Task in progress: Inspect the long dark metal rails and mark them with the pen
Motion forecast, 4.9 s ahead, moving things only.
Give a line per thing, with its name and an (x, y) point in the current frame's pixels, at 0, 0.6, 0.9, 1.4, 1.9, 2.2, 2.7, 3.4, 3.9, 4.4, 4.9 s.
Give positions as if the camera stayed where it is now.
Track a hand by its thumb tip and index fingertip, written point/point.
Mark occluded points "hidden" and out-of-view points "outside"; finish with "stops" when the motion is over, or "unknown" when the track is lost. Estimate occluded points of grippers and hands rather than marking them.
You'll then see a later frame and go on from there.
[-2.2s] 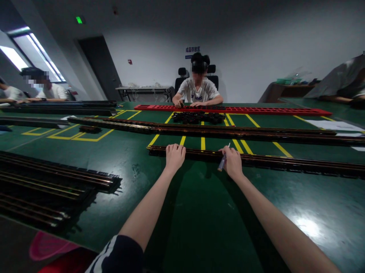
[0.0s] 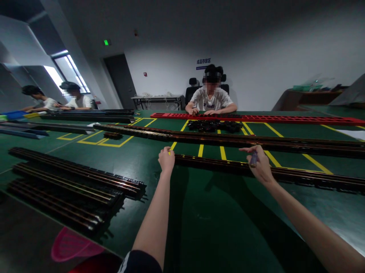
long dark metal rail: (274, 174) (252, 170) (248, 169) (249, 169) (249, 169) (249, 169) stops
purple-grey marking pen: (254, 158) (202, 142) (197, 142) (192, 146) (192, 147) (192, 147) (194, 146) (196, 145) (202, 146) stops
left hand: (170, 151)/(171, 149) (172, 152)/(174, 158) (172, 152)/(174, 156) (171, 152)/(174, 156) (171, 152)/(174, 156) (171, 152)/(174, 155) (171, 152)/(174, 155) (171, 152)/(174, 156) (176, 152)/(177, 154) (180, 153)/(182, 156) (182, 154)/(183, 157)
right hand: (245, 155)/(248, 153) (191, 141)/(188, 148) (187, 144)/(187, 147) (184, 147)/(185, 149) (183, 146)/(183, 150) (183, 146)/(184, 151) (186, 145)/(185, 150) (188, 144)/(187, 149) (193, 145)/(193, 150) (194, 146)/(194, 151) (196, 145)/(196, 150)

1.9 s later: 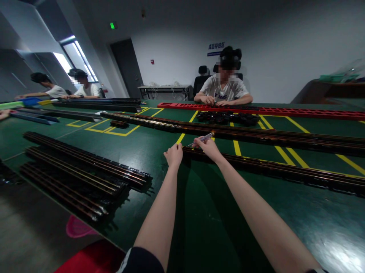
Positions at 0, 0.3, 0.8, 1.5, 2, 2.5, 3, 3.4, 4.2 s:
long dark metal rail: (269, 168) (270, 168) (271, 169) (273, 169) (273, 168) (271, 167) (273, 169) (273, 169) (280, 170)
purple-grey marking pen: (203, 140) (203, 139) (205, 139) (208, 138) (214, 139) (216, 139) (217, 139) (218, 139) hidden
left hand: (179, 144)/(181, 148) (179, 144)/(182, 148) (179, 144)/(182, 148) (179, 144)/(182, 148) (185, 144)/(185, 147) (189, 146)/(191, 149) (191, 147)/(192, 150) (191, 147)/(192, 150) (198, 147)/(199, 151)
right hand: (193, 138)/(193, 143) (193, 138)/(193, 144) (196, 137)/(195, 143) (198, 137)/(198, 142) (204, 138)/(204, 144) (206, 138)/(205, 144) (208, 137)/(207, 143) (209, 137)/(209, 143) unknown

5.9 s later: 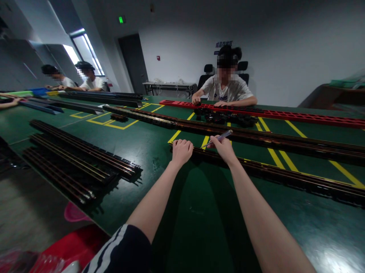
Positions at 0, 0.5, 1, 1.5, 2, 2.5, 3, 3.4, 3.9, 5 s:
purple-grey marking pen: (220, 138) (221, 138) (226, 138) (230, 140) (232, 140) (227, 138) (223, 139) (224, 140) (230, 140) (238, 141)
left hand: (191, 143)/(191, 148) (195, 145)/(194, 150) (195, 146)/(195, 149) (195, 146)/(195, 149) (195, 146)/(195, 150) (191, 144)/(192, 149) (193, 145)/(194, 149) (198, 147)/(197, 150) stops
right hand: (208, 136)/(210, 142) (209, 136)/(211, 142) (216, 138)/(215, 143) (219, 139)/(219, 144) (222, 139)/(222, 144) (218, 137)/(217, 143) (211, 137)/(213, 143) (211, 138)/(213, 144) (216, 137)/(218, 144) (226, 140)/(228, 146)

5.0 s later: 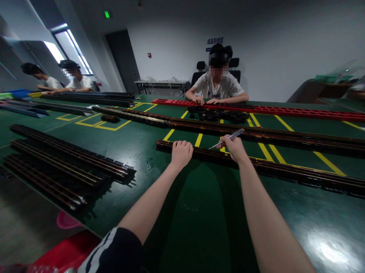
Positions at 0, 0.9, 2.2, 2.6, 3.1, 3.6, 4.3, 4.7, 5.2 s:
purple-grey marking pen: (230, 137) (229, 137) (222, 136) (226, 137) (227, 137) (226, 136) (217, 136) (219, 137) (225, 138)
right hand: (219, 137)/(220, 142) (218, 136)/(220, 142) (210, 134)/(211, 141) (214, 135)/(215, 141) (217, 136)/(218, 142) (215, 133)/(217, 140) (206, 136)/(208, 140) (206, 136)/(208, 141) (214, 136)/(215, 142)

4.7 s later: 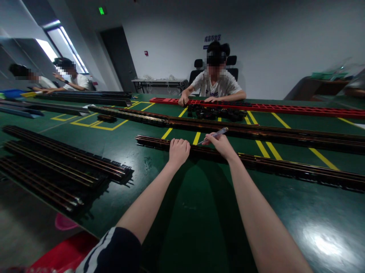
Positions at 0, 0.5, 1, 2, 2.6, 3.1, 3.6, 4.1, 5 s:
purple-grey marking pen: (216, 135) (222, 136) (227, 136) (219, 134) (216, 135) stops
right hand: (203, 135)/(205, 140) (211, 134)/(213, 140) (216, 134)/(218, 140) (208, 132)/(209, 139) (204, 134)/(206, 139) stops

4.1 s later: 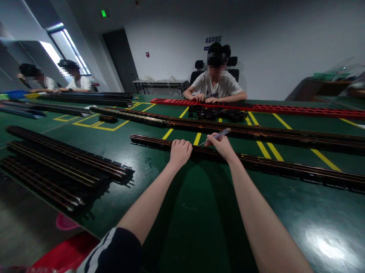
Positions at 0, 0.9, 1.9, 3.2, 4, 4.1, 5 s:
purple-grey marking pen: (217, 136) (217, 136) (220, 136) (228, 136) (229, 135) (229, 135) (215, 135)
right hand: (205, 135)/(207, 140) (205, 135)/(207, 141) (209, 135)/(209, 140) (218, 133)/(218, 140) (221, 135)/(220, 141) (220, 134)/(219, 141) (205, 136)/(205, 141)

